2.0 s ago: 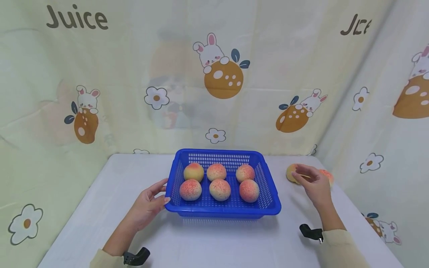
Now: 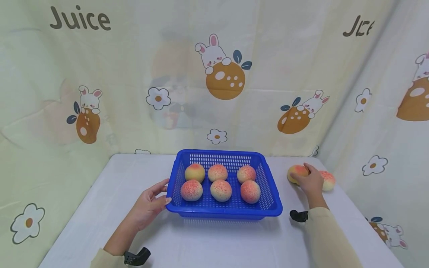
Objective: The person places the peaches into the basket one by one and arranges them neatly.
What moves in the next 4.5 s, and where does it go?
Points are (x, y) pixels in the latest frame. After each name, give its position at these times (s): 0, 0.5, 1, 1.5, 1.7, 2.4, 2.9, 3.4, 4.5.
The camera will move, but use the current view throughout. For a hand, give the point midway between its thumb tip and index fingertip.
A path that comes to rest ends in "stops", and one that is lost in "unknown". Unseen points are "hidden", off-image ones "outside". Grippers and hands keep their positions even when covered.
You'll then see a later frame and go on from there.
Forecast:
yellow peach with red blush: (298, 175) (297, 175) (297, 177) (296, 179) (296, 179) (291, 179) (287, 179) (281, 181) (254, 185)
right hand: (303, 167) (301, 168) (301, 170) (300, 172) (299, 172) (295, 172) (291, 171) (283, 172) (257, 177)

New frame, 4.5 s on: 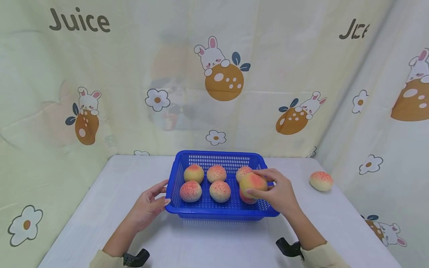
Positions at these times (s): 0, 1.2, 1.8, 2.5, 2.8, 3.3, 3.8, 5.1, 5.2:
yellow peach with red blush: (253, 185) (230, 191) (219, 193) (211, 196) (208, 198) (207, 199) stops
right hand: (256, 178) (232, 184) (222, 186) (213, 189) (209, 192) (208, 194) (211, 196) (242, 187) (246, 186)

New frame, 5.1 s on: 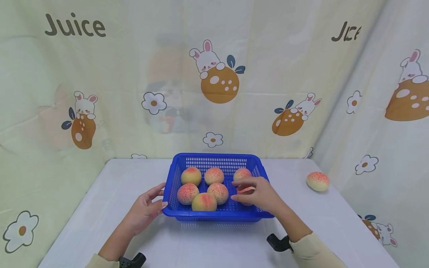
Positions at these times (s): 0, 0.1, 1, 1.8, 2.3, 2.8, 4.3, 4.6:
right hand: (239, 188) (242, 187) (283, 173) (312, 170) (322, 168) (324, 169) (326, 173) (325, 174)

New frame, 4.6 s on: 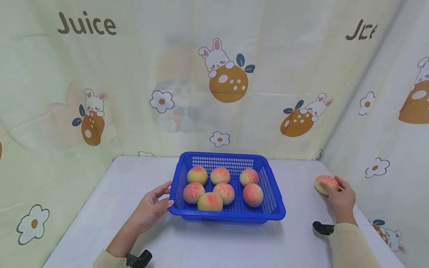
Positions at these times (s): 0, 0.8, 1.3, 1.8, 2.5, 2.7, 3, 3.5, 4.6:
pale peach with red speckles: (326, 185) (325, 187) (322, 187) (315, 186) (306, 186) (304, 187) (300, 188) (295, 189) (266, 190)
right hand: (334, 177) (332, 179) (329, 179) (321, 178) (313, 179) (311, 180) (307, 180) (301, 182) (273, 183)

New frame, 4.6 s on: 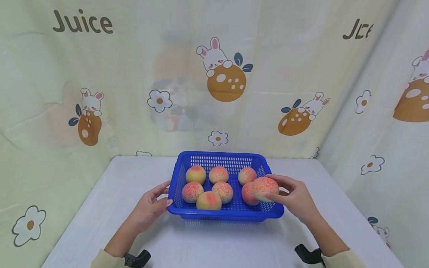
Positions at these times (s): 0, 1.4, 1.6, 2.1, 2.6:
pale peach with red speckles: (265, 189) (243, 198) (242, 199) (241, 202) (239, 204)
right hand: (271, 182) (248, 190) (246, 192) (245, 197) (244, 198)

